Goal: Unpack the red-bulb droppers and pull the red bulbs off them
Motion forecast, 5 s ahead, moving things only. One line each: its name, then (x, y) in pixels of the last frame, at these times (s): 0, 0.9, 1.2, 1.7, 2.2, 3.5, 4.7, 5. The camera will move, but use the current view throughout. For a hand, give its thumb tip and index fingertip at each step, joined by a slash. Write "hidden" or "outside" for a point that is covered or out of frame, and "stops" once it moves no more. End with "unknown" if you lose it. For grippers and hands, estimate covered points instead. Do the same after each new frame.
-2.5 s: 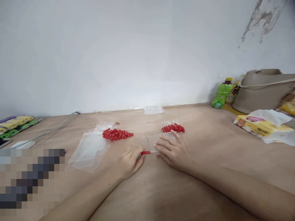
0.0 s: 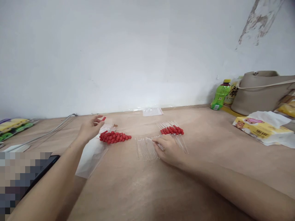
red dropper bulb: (103, 119) (94, 125) hidden hidden hidden hidden hidden hidden
clear glass dropper tube: (151, 141) (138, 150) hidden hidden hidden hidden hidden hidden
red dropper bulb: hidden hidden hidden hidden hidden (151, 160) (137, 157) (106, 124)
clear glass dropper tube: hidden hidden hidden hidden hidden (156, 161) (168, 147) (176, 139)
left hand: (105, 122)/(104, 119) (102, 121)/(101, 123) (145, 130)/(143, 130) unknown
right hand: (157, 144)/(152, 143) (142, 157)/(149, 153) (159, 160)/(160, 159) (167, 157)/(164, 157) (168, 153)/(165, 149) (157, 163)/(151, 158) (175, 151)/(169, 147) (180, 141)/(177, 139)

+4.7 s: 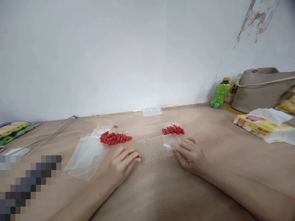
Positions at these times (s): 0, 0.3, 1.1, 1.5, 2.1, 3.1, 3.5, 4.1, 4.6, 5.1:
red dropper bulb: (138, 157) (106, 124) (106, 132) hidden hidden hidden hidden hidden hidden hidden
clear glass dropper tube: (168, 146) (177, 138) (176, 145) hidden hidden hidden hidden hidden hidden hidden
red dropper bulb: hidden hidden hidden (166, 130) hidden (148, 162) (152, 163) (141, 161) (113, 133) (102, 125)
clear glass dropper tube: hidden hidden hidden hidden (161, 119) (156, 162) (156, 163) (170, 146) (181, 139) (179, 145)
left hand: (138, 157)/(140, 155) (107, 127)/(109, 124) (109, 126)/(107, 125) (169, 132)/(164, 132) (161, 121)/(160, 127) (152, 166)/(153, 156) (152, 165)/(155, 162) (140, 162)/(145, 159) (114, 137)/(115, 130) (103, 126)/(100, 125)
right hand: (176, 150)/(170, 147) (181, 140)/(178, 139) (171, 148)/(173, 143) (172, 158)/(172, 159) (172, 156)/(173, 158) (160, 162)/(155, 159) (159, 166)/(154, 162) (174, 151)/(169, 148) (184, 139)/(183, 139) (179, 142)/(180, 143)

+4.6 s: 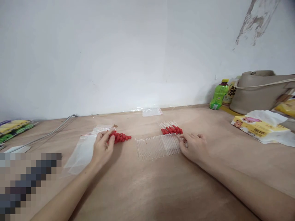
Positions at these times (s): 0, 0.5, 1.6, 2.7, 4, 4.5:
red dropper bulb: (113, 133) (102, 124) hidden hidden hidden hidden
clear glass dropper tube: (179, 139) (178, 145) hidden hidden hidden hidden
red dropper bulb: hidden hidden (166, 129) (128, 144) (135, 148) (138, 149)
clear glass dropper tube: hidden hidden hidden (138, 135) (147, 139) (150, 142)
left hand: (114, 136)/(115, 130) (103, 125)/(100, 124) (170, 133)/(168, 129) (127, 146)/(126, 146) (132, 150)/(132, 149) (136, 152)/(135, 152)
right hand: (183, 139)/(181, 139) (178, 142)/(179, 143) (176, 143)/(176, 147) (198, 140)/(194, 133) (184, 134)/(182, 131) (178, 135)/(178, 135)

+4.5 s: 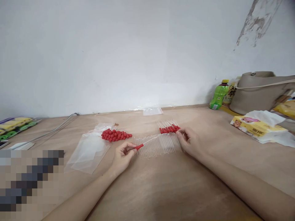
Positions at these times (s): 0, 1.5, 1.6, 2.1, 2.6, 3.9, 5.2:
red dropper bulb: (139, 147) (149, 169) (149, 169) (147, 168) (131, 145) (106, 125) (119, 129)
clear glass dropper tube: (150, 140) (155, 169) (156, 169) (154, 167) (162, 138) hidden hidden
red dropper bulb: hidden hidden hidden hidden hidden (177, 125) (159, 153)
left hand: (137, 149)/(136, 149) (149, 170)/(149, 172) (149, 170)/(149, 172) (145, 168)/(145, 170) (131, 148)/(135, 145) (104, 125)/(102, 121) (149, 156)/(151, 154)
right hand: (178, 134)/(178, 134) (164, 169)/(159, 168) (165, 168)/(160, 168) (164, 168)/(158, 165) (164, 141)/(161, 142) (174, 124)/(176, 128) (160, 156)/(157, 149)

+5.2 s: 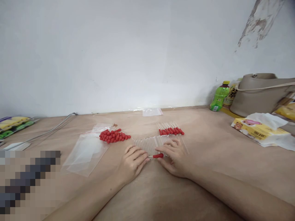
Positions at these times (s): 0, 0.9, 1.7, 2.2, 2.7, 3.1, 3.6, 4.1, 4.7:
red dropper bulb: (158, 156) (158, 163) (185, 136) (182, 139) stops
clear glass dropper tube: (150, 157) (151, 163) (129, 143) (133, 147) hidden hidden hidden hidden hidden
red dropper bulb: hidden hidden hidden hidden hidden (183, 129) (180, 132) (158, 156) (154, 164)
clear glass dropper tube: hidden hidden hidden hidden hidden hidden hidden (150, 157) (150, 165)
left hand: (147, 159)/(150, 157) (148, 165)/(151, 163) (127, 150)/(132, 147) (134, 150)/(135, 144) (138, 162)/(135, 141) (140, 159)/(136, 140) (134, 150)/(136, 140) (148, 160)/(151, 156) (145, 166)/(151, 164)
right hand: (159, 159)/(156, 152) (163, 165)/(156, 161) (188, 139)/(186, 137) (183, 136)/(182, 137) (181, 129)/(180, 129) (178, 128)/(179, 132) (175, 133)/(173, 133) (157, 158)/(154, 152) (155, 166)/(153, 162)

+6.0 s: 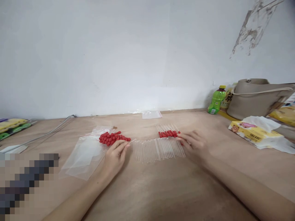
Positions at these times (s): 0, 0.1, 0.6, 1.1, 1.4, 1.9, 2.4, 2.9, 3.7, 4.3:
red dropper bulb: (179, 133) (182, 133) (191, 133) (188, 139) (186, 139) stops
clear glass dropper tube: (130, 142) (130, 142) (130, 144) (133, 149) hidden hidden hidden hidden hidden hidden
red dropper bulb: (181, 134) (181, 134) (181, 134) (181, 134) (181, 134) (181, 134) (183, 126) (162, 155) (158, 166) hidden
clear glass dropper tube: hidden hidden hidden hidden hidden (176, 127) (177, 116) (153, 155) (154, 166) (151, 164)
left hand: (128, 148)/(131, 146) (126, 145)/(129, 143) (128, 147)/(130, 146) (135, 150)/(134, 149) (135, 150)/(136, 148) (131, 148)/(133, 145) (132, 148)/(132, 142) (146, 160)/(150, 151) (151, 167)/(156, 166) (143, 166)/(149, 165)
right hand: (181, 139)/(178, 137) (185, 132)/(184, 132) (191, 134)/(190, 134) (186, 139)/(187, 139) (184, 137)/(185, 140) (180, 132)/(185, 137) (180, 124)/(181, 128) (165, 156)/(160, 154) (158, 167)/(156, 164) (169, 165)/(163, 162)

